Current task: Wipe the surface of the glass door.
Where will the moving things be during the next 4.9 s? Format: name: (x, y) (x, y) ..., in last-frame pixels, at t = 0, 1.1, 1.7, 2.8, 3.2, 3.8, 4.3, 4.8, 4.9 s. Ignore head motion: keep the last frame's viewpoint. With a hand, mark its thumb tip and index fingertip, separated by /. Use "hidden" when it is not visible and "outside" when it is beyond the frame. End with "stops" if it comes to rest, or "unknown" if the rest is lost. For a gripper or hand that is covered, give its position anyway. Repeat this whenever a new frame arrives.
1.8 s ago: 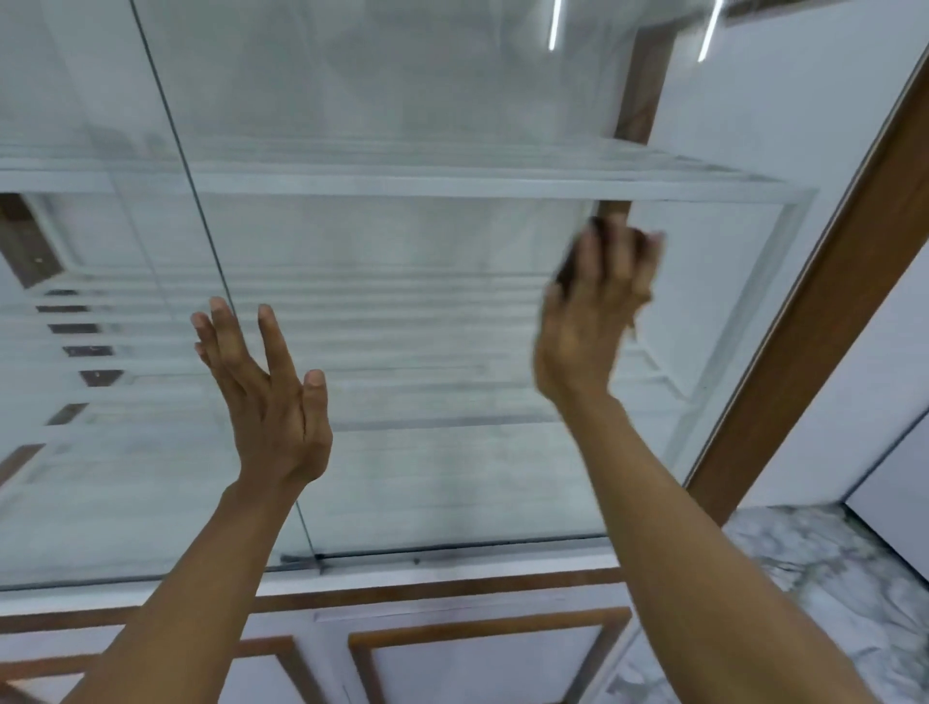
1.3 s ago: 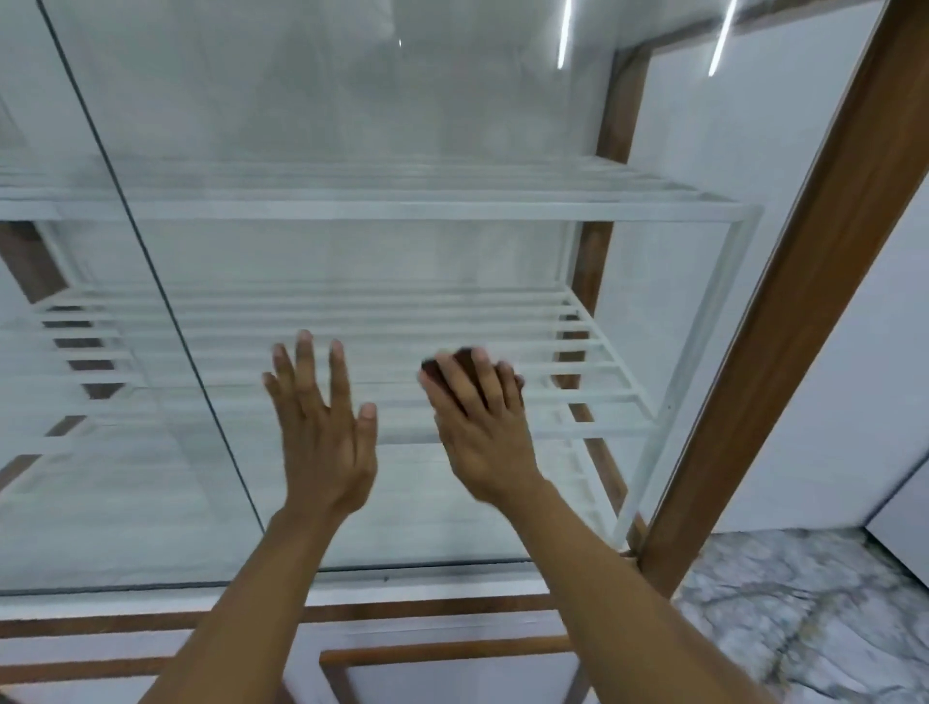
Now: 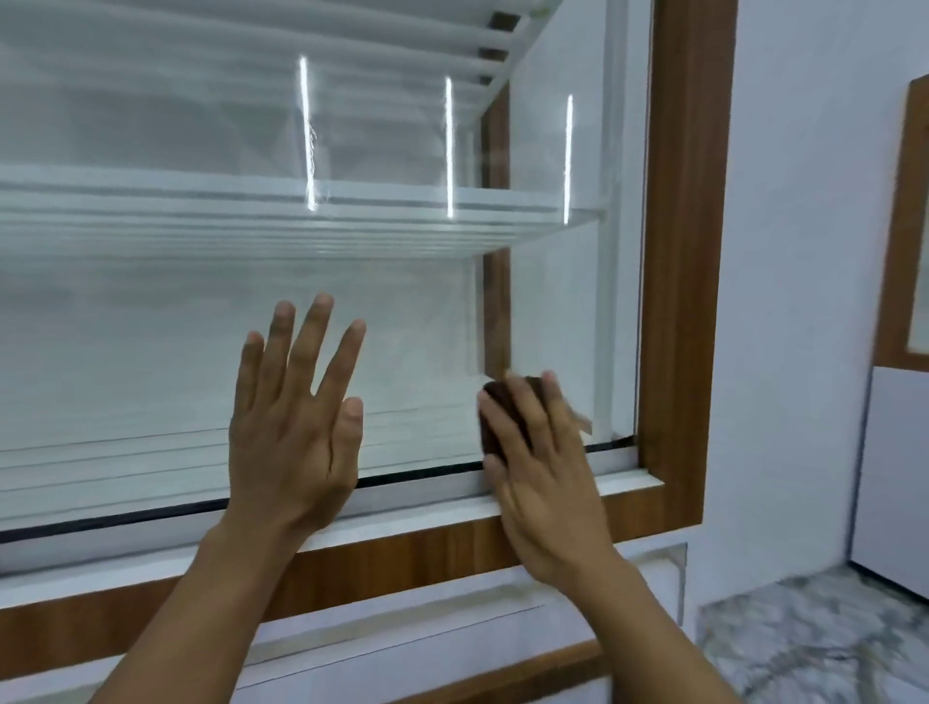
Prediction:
dark brown cleaning cloth: (517, 414) (432, 234) (137, 413) (12, 51) outside outside outside outside outside
left hand: (348, 389)/(349, 313) (153, 385)/(128, 293) outside outside outside outside outside outside outside
right hand: (497, 452)/(492, 390) (392, 268)/(409, 197) (146, 466)/(62, 425) outside outside outside outside outside outside

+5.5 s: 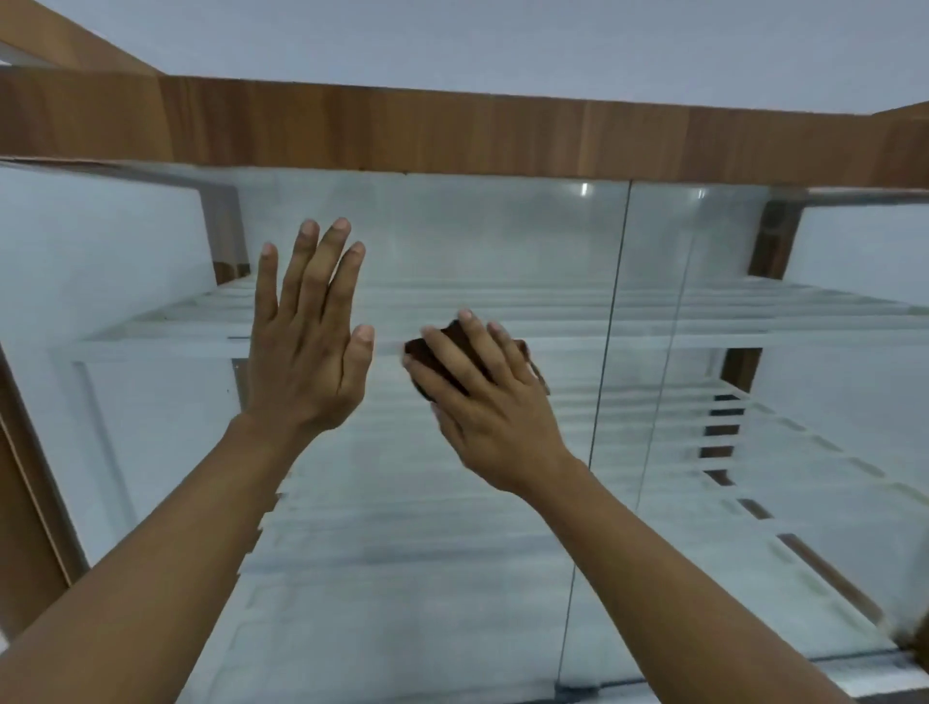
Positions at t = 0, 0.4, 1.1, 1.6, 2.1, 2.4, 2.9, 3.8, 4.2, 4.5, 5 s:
dark brown cleaning cloth: (457, 359) (471, 424) (468, 479) (465, 559) (583, 475) (533, 317) (198, 286) (216, 385) (196, 431) (109, 475) (105, 488)
left hand: (364, 309)/(352, 236) (358, 360)/(342, 288) (354, 401)/(329, 332) (387, 515)/(367, 449) (404, 523)/(380, 460) (310, 368)/(297, 298) outside outside outside outside outside
right hand: (449, 383)/(426, 336) (455, 443)/(433, 400) (448, 507)/(430, 464) (457, 577)/(437, 537) (548, 483)/(567, 440) (496, 339)/(500, 286) (185, 324)/(151, 265) (179, 389)/(210, 337) (161, 443)/(181, 390) (98, 503)/(55, 450) (99, 519)/(43, 468)

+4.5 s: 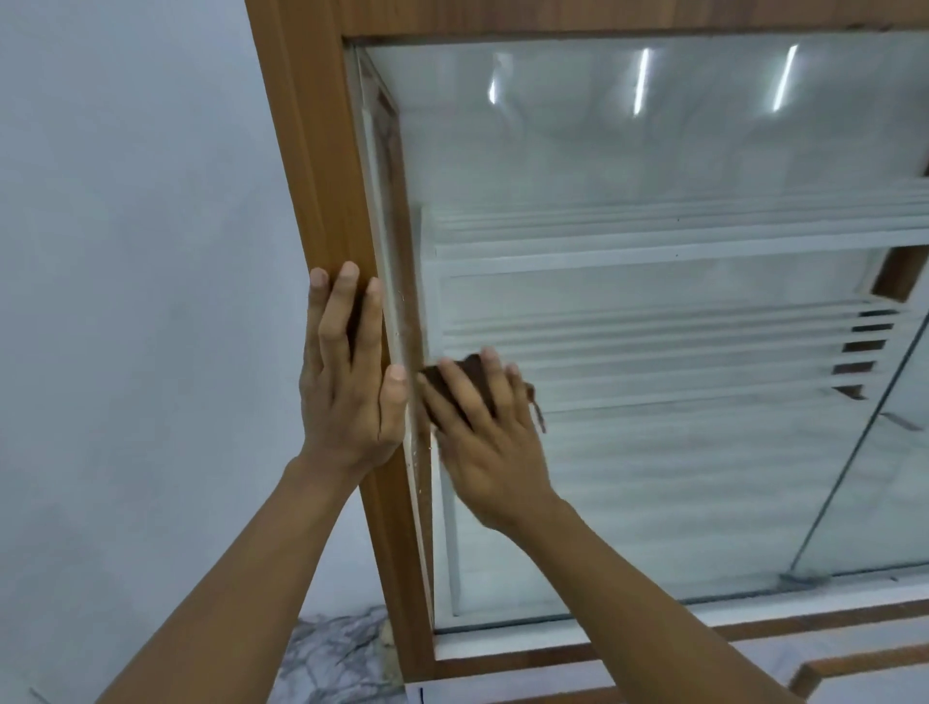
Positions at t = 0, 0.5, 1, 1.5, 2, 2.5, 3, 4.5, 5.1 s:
dark brown cleaning cloth: (467, 389) (463, 402) (452, 375) (477, 458) (644, 399) (585, 161) (730, 390) (839, 545) (668, 566)
left hand: (386, 346)/(361, 275) (391, 374)/(368, 298) (374, 306)/(346, 228) (382, 348)/(362, 279) (396, 396)/(378, 334) (406, 296)/(372, 220) (556, 355)/(532, 293) (673, 605)/(656, 559) (574, 594)/(563, 554)
right hand: (445, 417)/(433, 365) (447, 431)/(421, 383) (439, 413)/(409, 357) (468, 484)/(435, 442) (603, 408)/(635, 361) (530, 192)/(552, 114) (685, 403)/(696, 359) (798, 548)/(819, 513) (653, 583)/(634, 565)

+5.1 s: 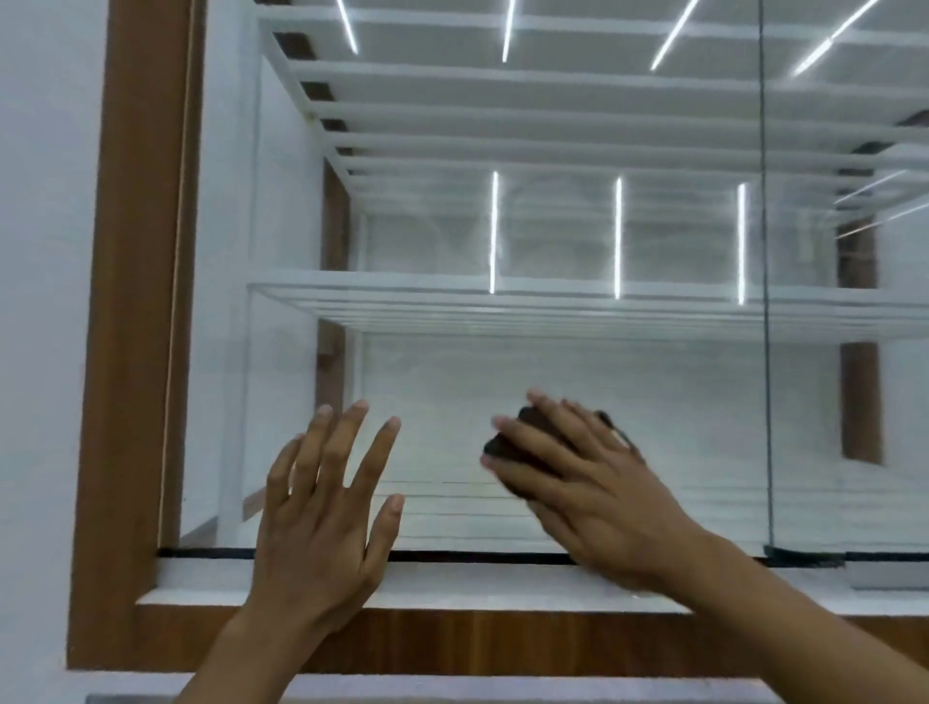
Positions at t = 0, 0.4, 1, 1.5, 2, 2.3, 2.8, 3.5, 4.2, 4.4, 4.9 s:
dark brown cleaning cloth: (540, 449) (392, 428) (260, 289) (219, 399) (301, 509) (290, 165) outside outside outside outside outside
left hand: (394, 493)/(386, 422) (263, 484)/(263, 406) (158, 456)/(155, 380) (157, 454)/(141, 375) (182, 443)/(173, 363) (191, 286)/(178, 220) outside outside outside outside (259, 70)/(282, 40)
right hand: (524, 489)/(485, 440) (378, 473)/(335, 427) (232, 335)/(216, 282) (191, 447)/(176, 409) (314, 560)/(255, 550) (274, 215)/(243, 168) outside outside outside outside (254, 22)/outside

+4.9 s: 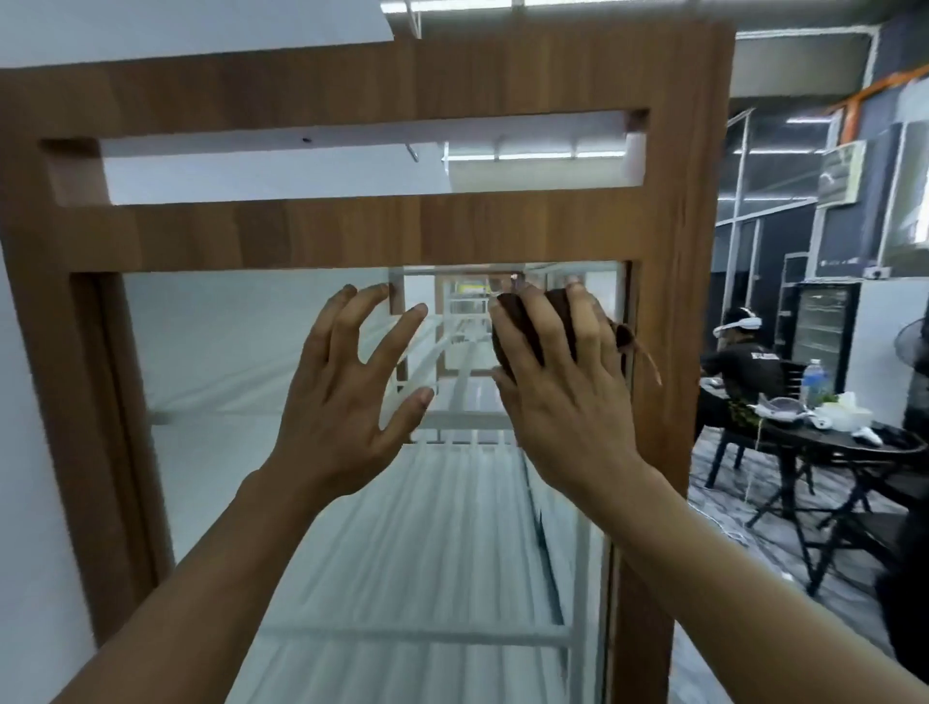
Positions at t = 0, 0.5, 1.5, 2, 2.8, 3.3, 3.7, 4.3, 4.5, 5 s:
dark brown cleaning cloth: (549, 331) (541, 334) (437, 414) (527, 455) (530, 474) (546, 493) (437, 360) (207, 343) (234, 306) (204, 371)
left hand: (426, 375)/(412, 303) (342, 399)/(340, 327) (318, 401)/(313, 333) (326, 408)/(318, 340) (342, 466)/(338, 396) (300, 466)/(288, 399) (213, 423)/(197, 354) (88, 412)/(87, 347) (88, 414)/(92, 348) (85, 425)/(94, 361)
right hand: (502, 356)/(512, 289) (503, 364)/(497, 300) (398, 448)/(401, 375) (486, 480)/(481, 419) (489, 486)/(497, 427) (508, 492)/(541, 440) (399, 370)/(418, 312) (182, 367)/(164, 311) (204, 328)/(202, 278) (167, 402)/(160, 340)

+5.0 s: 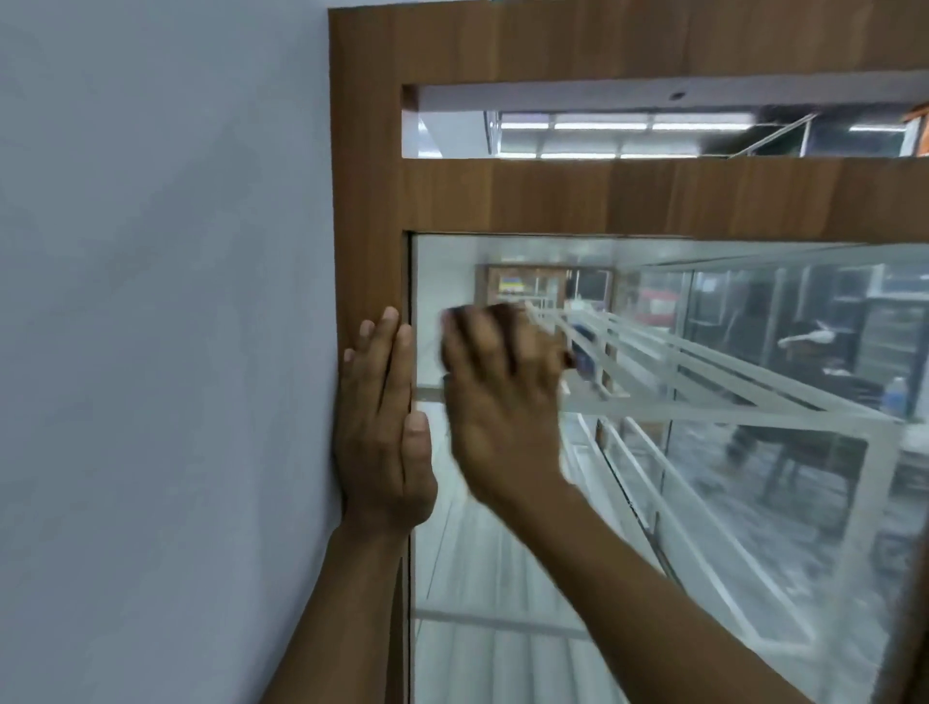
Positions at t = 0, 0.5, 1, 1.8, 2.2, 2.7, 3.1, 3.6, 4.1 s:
dark brown cleaning cloth: (501, 344) (469, 469) (534, 572) outside outside outside outside outside outside
left hand: (412, 394)/(402, 326) (410, 509)/(401, 439) (508, 592)/(481, 520) outside outside outside outside outside outside
right hand: (455, 376)/(460, 309) (438, 491)/(438, 432) (506, 602)/(491, 547) outside outside outside outside outside outside

